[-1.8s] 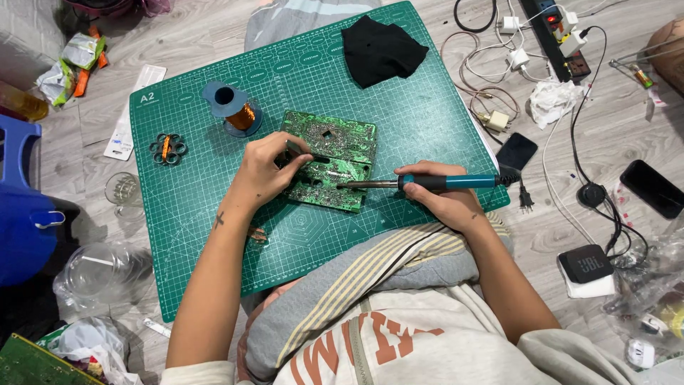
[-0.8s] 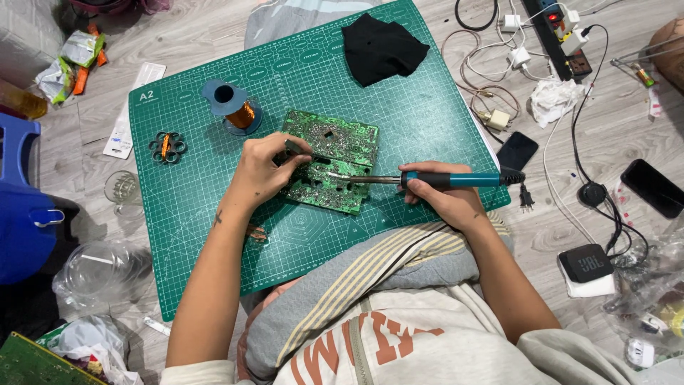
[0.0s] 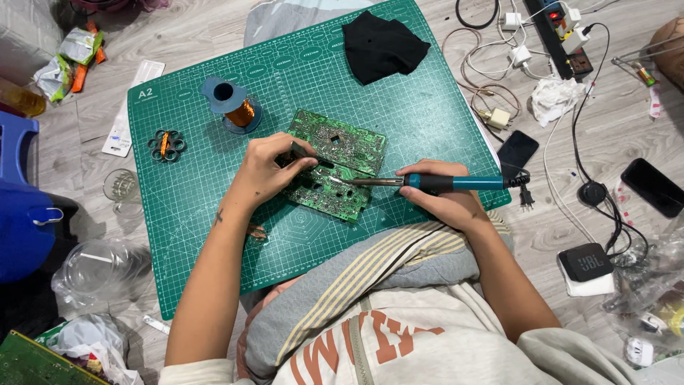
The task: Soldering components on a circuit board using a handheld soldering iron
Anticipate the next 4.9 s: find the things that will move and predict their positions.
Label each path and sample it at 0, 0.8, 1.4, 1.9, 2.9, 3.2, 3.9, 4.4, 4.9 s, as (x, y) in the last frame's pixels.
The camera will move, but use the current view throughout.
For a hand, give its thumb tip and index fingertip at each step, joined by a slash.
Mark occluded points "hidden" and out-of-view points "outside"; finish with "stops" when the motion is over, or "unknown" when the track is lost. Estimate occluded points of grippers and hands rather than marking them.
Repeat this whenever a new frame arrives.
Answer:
left hand: (312, 158)/(312, 155) (312, 158)/(310, 156) (313, 159)/(312, 155) (312, 160)/(311, 156) (314, 165)/(319, 158) (320, 169)/(323, 160) (322, 166)/(324, 162) (314, 165)/(319, 158) (160, 179)/(169, 189)

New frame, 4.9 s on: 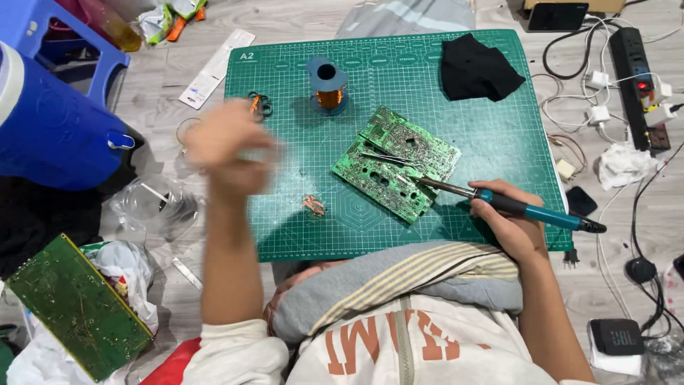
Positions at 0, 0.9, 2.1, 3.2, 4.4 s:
clear glass mug: (191, 135) (196, 140) (138, 154) (439, 350) (458, 350)
left hand: (274, 138)/(274, 150) (211, 149)/(211, 165) (133, 163)/(116, 172) (403, 356)/(369, 360) (406, 365)/(394, 357)

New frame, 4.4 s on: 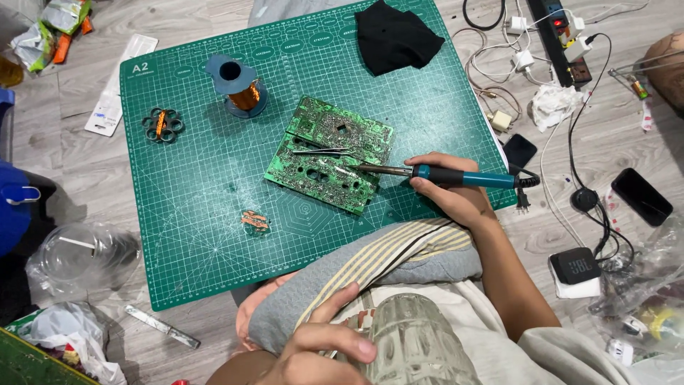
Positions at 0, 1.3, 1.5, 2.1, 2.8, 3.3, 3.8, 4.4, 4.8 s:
clear glass mug: (415, 344) (174, 339) (3, 301) (118, 298) (127, 292) (122, 293) (130, 288) stops
left hand: (363, 379)/(348, 374) outside/(139, 359) (21, 365)/outside (107, 320)/(115, 310) (125, 308)/(136, 301) (111, 316)/(127, 316) (46, 347)/(91, 340) (214, 174)/(262, 159) (317, 156)/(318, 144)

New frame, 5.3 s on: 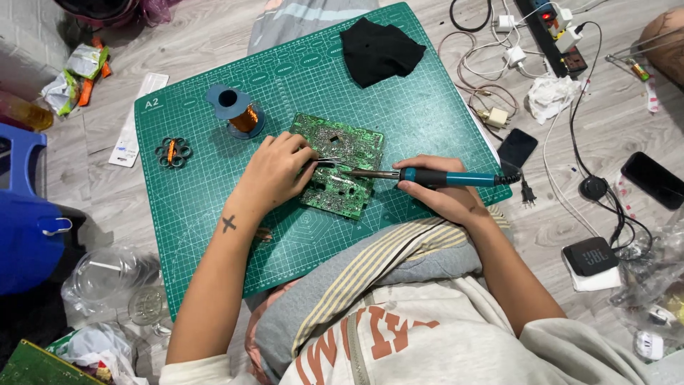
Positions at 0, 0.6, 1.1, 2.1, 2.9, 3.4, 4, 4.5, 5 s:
metal tweezers: (320, 161) (316, 158) (310, 146) (309, 155) stops
left hand: (314, 163)/(309, 160) (305, 151)/(306, 145) (302, 148)/(309, 139) (295, 154)/(302, 144) (301, 157)/(303, 151) stops

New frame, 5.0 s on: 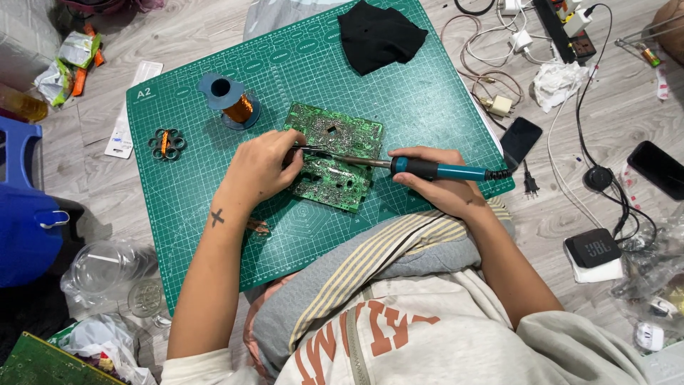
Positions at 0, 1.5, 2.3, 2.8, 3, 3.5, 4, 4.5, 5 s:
teal and black soldering iron: (420, 167) (426, 165) (428, 166) (429, 168) (430, 169) (430, 169) (433, 166) stops

